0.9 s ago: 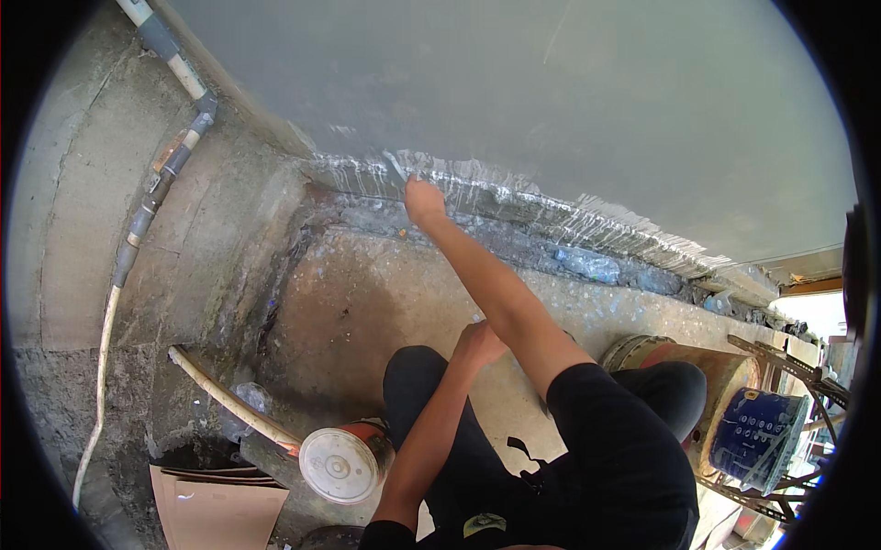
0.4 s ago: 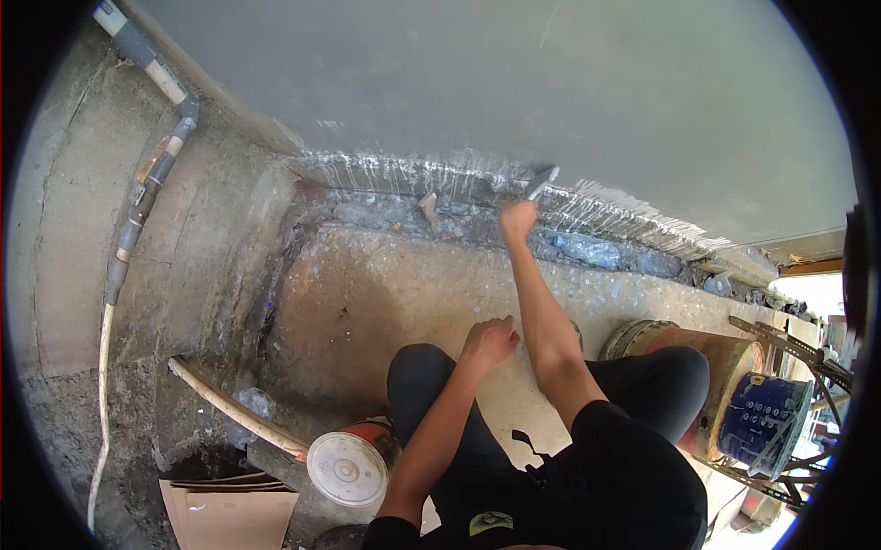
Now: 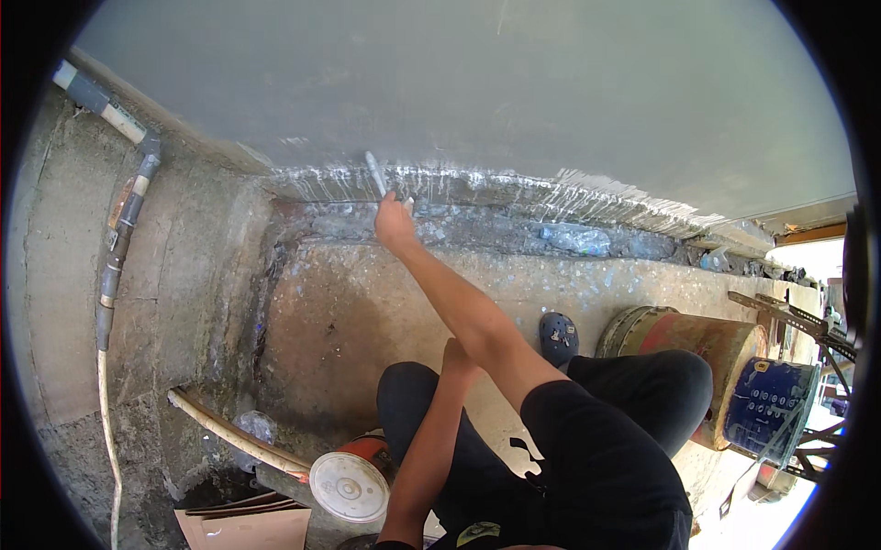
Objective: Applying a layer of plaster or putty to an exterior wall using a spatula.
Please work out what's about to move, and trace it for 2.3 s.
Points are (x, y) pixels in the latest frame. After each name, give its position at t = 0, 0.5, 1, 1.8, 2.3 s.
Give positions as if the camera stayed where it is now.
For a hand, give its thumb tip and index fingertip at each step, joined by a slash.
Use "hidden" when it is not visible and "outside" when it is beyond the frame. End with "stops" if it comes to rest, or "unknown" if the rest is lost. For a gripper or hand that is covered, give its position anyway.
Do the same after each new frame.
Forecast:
gray-coated flat spatula-like brush: (376, 173) (538, 187) (417, 174) (502, 196) (617, 203)
left hand: (477, 330)/(473, 323) (499, 343)/(491, 341) (489, 345)/(481, 344) (532, 355)/(526, 352) (521, 346)/(513, 344)
right hand: (388, 208)/(398, 201) (520, 207)/(526, 211) (436, 204)/(438, 200) (531, 214)/(535, 221) (606, 219)/(606, 228)

